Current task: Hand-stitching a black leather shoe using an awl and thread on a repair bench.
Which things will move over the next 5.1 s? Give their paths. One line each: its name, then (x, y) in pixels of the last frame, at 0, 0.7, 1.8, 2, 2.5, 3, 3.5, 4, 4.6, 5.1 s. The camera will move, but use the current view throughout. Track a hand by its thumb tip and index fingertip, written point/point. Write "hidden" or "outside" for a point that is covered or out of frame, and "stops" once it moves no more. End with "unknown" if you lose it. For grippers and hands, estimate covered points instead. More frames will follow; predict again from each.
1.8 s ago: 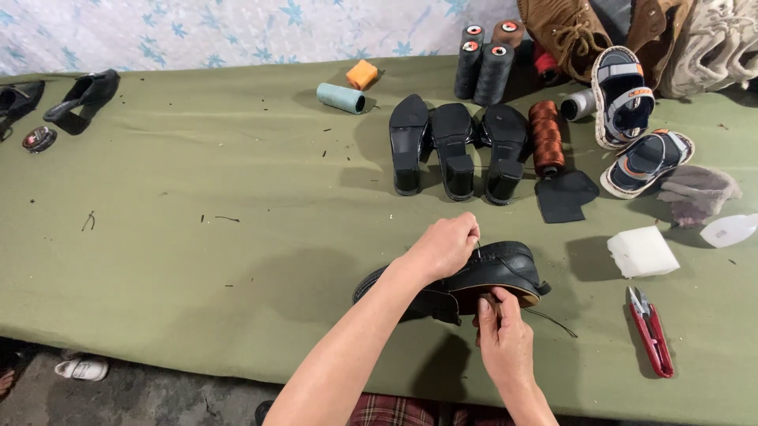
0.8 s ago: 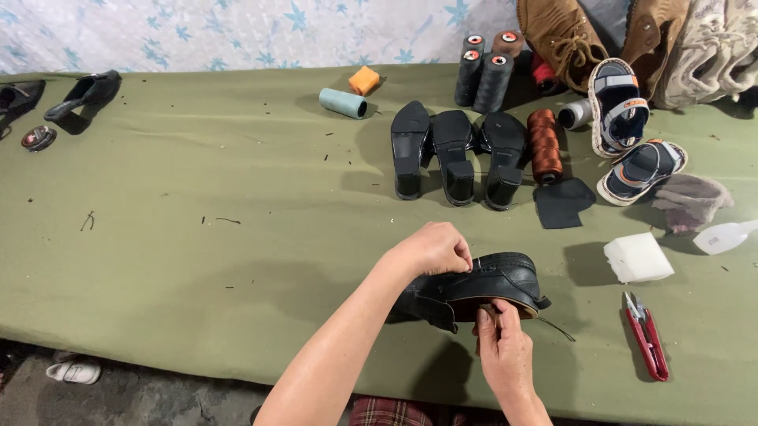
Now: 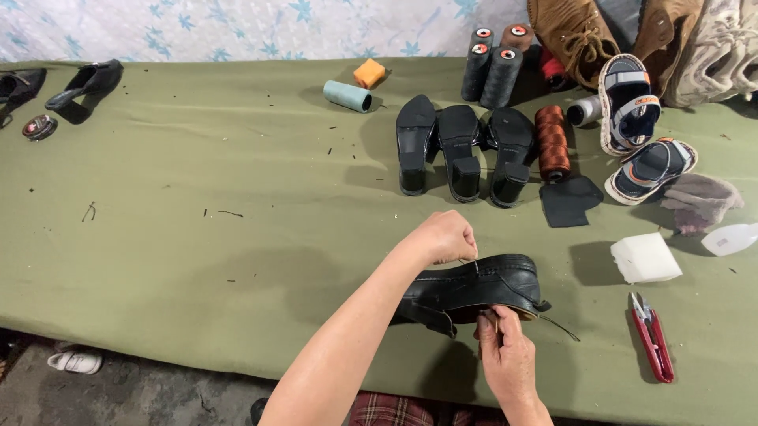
black leather loafer: (456, 292) (452, 296) (462, 297) (448, 298) (446, 300) (453, 305) (477, 282) (479, 283) (483, 291) (481, 290)
wooden-handled awl: (489, 315) (485, 315) (487, 322) (487, 324) (488, 327) (492, 332) (487, 310) (490, 317) (491, 335) (490, 331)
black stitching thread: (474, 260) (475, 249) (477, 264) (477, 256) (476, 256) (481, 276) (469, 264) stops
left hand: (466, 256)/(466, 263) (454, 263)/(459, 273) (471, 256)/(474, 249) (465, 271)/(454, 268) (463, 278)/(460, 278) (481, 278)/(464, 265) (471, 294)/(462, 285) (449, 286)/(464, 279) stops
right hand: (484, 322)/(489, 309) (479, 323)/(485, 307) (483, 332)/(489, 314) (482, 330)/(486, 314) (482, 333)/(487, 320) (485, 339)/(492, 325) (486, 310)/(480, 306) (486, 326)/(495, 308) (496, 328)/(493, 332) (484, 337)/(490, 328)

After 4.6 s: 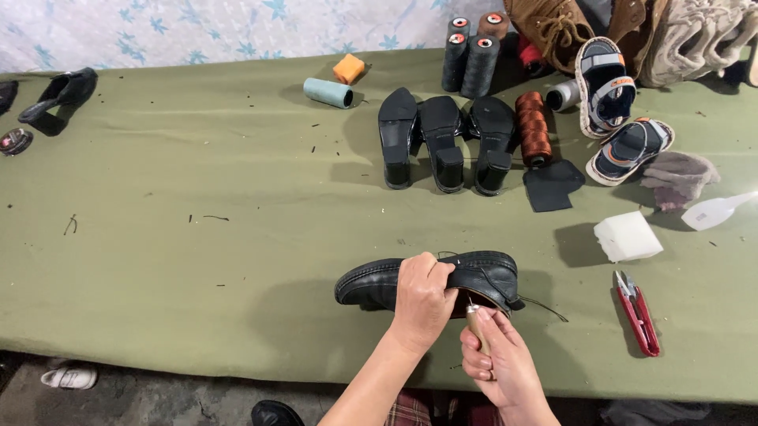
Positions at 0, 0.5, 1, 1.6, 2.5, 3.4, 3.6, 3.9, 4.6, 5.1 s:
black leather loafer: (464, 277) (463, 275) (458, 269) (454, 262) (453, 261) stops
wooden-handled awl: (475, 319) (475, 316) (478, 317) (480, 306) (478, 298) (469, 279) (472, 284) (474, 282) (487, 286) (530, 315)
black stitching thread: (448, 253) (448, 253) hidden hidden hidden hidden hidden hidden hidden (493, 292)
left hand: (436, 278)/(448, 271) (434, 276)/(447, 267) (436, 271)/(446, 258) (435, 265)/(446, 248) (436, 250)/(445, 235) (433, 247)/(438, 230) (431, 247)/(436, 230) (429, 248)/(437, 231) (429, 252)/(438, 233) (428, 258)/(440, 237)
right hand: (480, 312)/(478, 316) (469, 322)/(475, 313) (471, 323)/(478, 312) (478, 301)/(475, 301) (477, 292)/(475, 295) (470, 285)/(476, 268) (469, 294)/(467, 271) (478, 292)/(468, 275) (488, 299)/(488, 277) (538, 325)/(520, 301)

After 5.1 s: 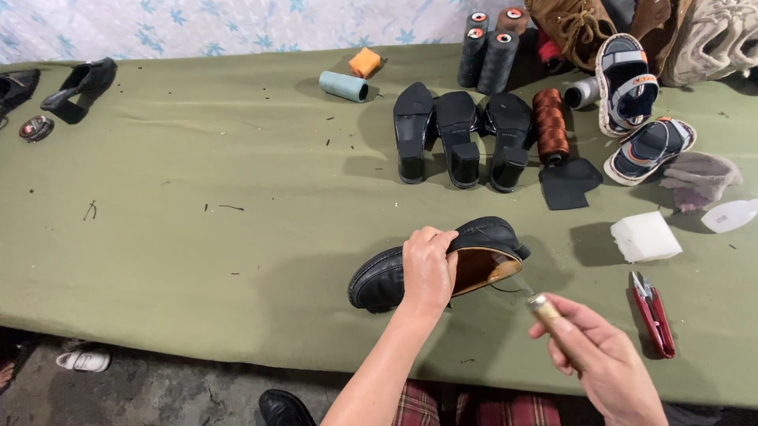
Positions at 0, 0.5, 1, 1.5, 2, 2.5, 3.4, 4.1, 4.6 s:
black leather loafer: (462, 258) (484, 293) (475, 295) (473, 297) (475, 297) (473, 295) (465, 307) (446, 308) (449, 309)
wooden-handled awl: (546, 314) (520, 314) (526, 333) (522, 334) (523, 333) (523, 332) (524, 354) stops
black stitching thread: (509, 290) (467, 251) (467, 251) (468, 251) (472, 253) (471, 249) (470, 258) (373, 268) (336, 269)
left hand: (442, 254)/(455, 234) (472, 295)/(478, 284) (466, 309)/(466, 286) (453, 281)/(474, 272) (450, 282)/(454, 288) (459, 269)/(458, 283) (438, 299)/(449, 311) (334, 261)/(335, 261) (432, 285)/(441, 274)
right hand: (555, 324)/(536, 299) (500, 329)/(523, 325) (517, 325)/(528, 330) (518, 325)/(521, 327) (518, 318)/(525, 330) (515, 317)/(523, 328) (517, 332)/(525, 348) stops

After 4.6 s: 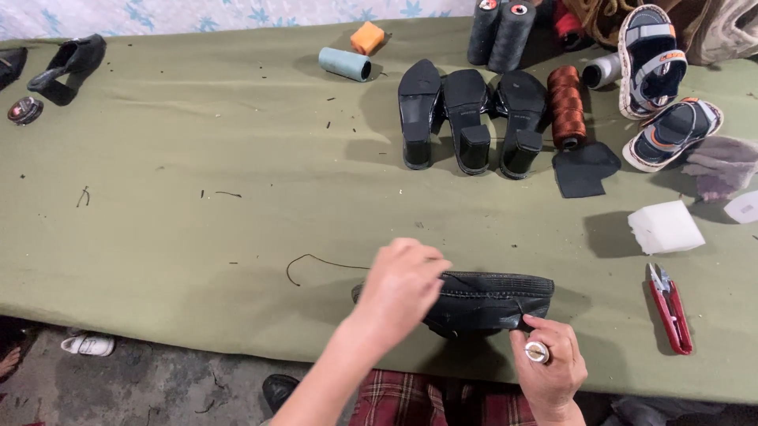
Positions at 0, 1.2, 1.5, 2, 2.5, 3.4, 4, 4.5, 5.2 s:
black leather loafer: (456, 301) (489, 298) (486, 297) (490, 274) (469, 246) (459, 241) (461, 242) stops
wooden-handled awl: (537, 351) (535, 351) (535, 343) (548, 303) (526, 289) (487, 255) (486, 257) stops
black stitching thread: (338, 264) (315, 256) stops
left hand: (439, 278)/(449, 266) (463, 291)/(474, 297) (461, 288)/(478, 296) (472, 296)/(483, 269) (448, 224)/(467, 219) (443, 220)/(457, 215) (445, 221)/(461, 216) stops
right hand: (526, 322)/(536, 343) (522, 320)/(537, 343) (525, 319)/(537, 337) (522, 300)/(537, 295) (526, 303)/(525, 280) (488, 266)/(491, 248) stops

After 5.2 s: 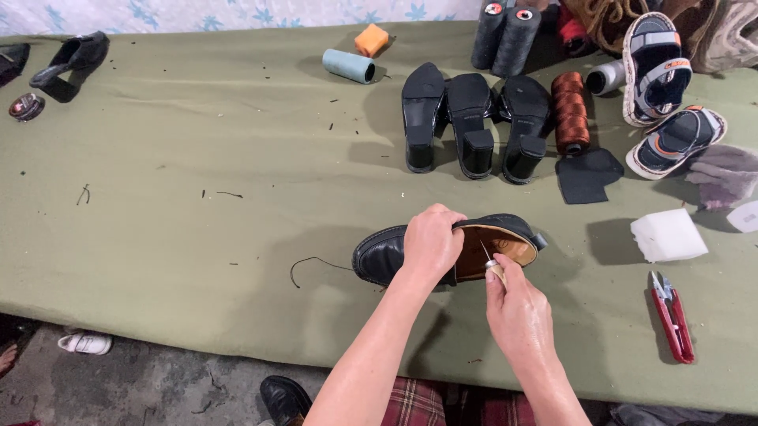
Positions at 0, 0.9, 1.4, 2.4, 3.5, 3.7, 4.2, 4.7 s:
black leather loafer: (468, 251) (475, 247) (476, 246) (475, 241) (409, 247) (408, 246) (409, 249) (496, 245)
wooden-handled awl: (494, 267) (502, 269) (499, 268) (489, 246) (475, 226) (476, 233) (471, 227) (495, 272)
left hand: (451, 230)/(464, 220) (458, 224)/(473, 216) (458, 226)/(473, 217) (463, 224)/(470, 221) (455, 216)/(449, 229) (456, 214)/(450, 229) (454, 221)/(451, 229) (483, 233)/(487, 238)
right hand: (493, 277)/(497, 258) (499, 278)/(504, 260) (498, 278)/(504, 259) (489, 262)/(494, 252) (481, 253)/(479, 249) (478, 244)/(480, 245) (470, 246)/(474, 241) (489, 287)/(503, 265)

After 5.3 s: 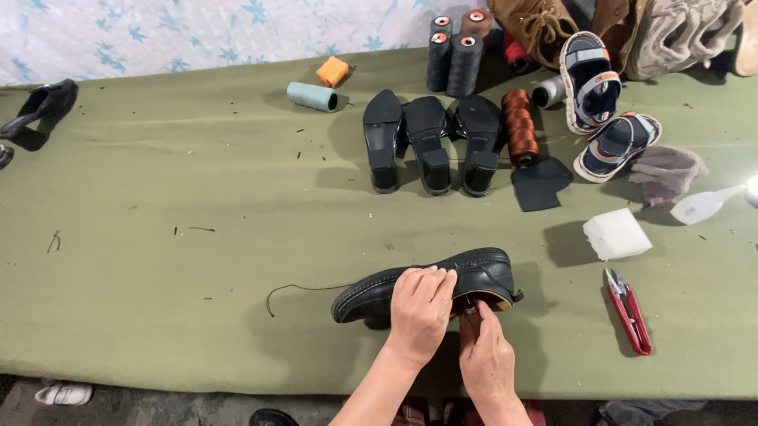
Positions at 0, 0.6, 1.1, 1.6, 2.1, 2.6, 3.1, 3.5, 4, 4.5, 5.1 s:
black leather loafer: (459, 276) (457, 265) (451, 254) (450, 252) (451, 253) (454, 257) (460, 281) (451, 288) (441, 293) stops
wooden-handled awl: (471, 312) (467, 296) (465, 280) (464, 278) (459, 276) (465, 283) (473, 308) (473, 314) stops
left hand: (447, 273)/(453, 273) (439, 262)/(448, 257) (435, 252)/(443, 246) (431, 252)/(442, 245) (432, 248)/(442, 248) (441, 253)/(445, 254) (438, 279)/(453, 275) (434, 283)/(441, 273) (434, 263)/(451, 257) (440, 260)/(446, 270) (444, 256)/(445, 264)
right hand: (469, 323)/(484, 303) (468, 298)/(462, 302) (463, 286)/(455, 284) (459, 279)/(453, 283) (460, 291)/(468, 270) (461, 285)/(456, 283) (466, 315)/(474, 302) (466, 321)/(475, 306) (466, 324)/(471, 314) (463, 322)/(470, 314) (461, 319)/(469, 305)

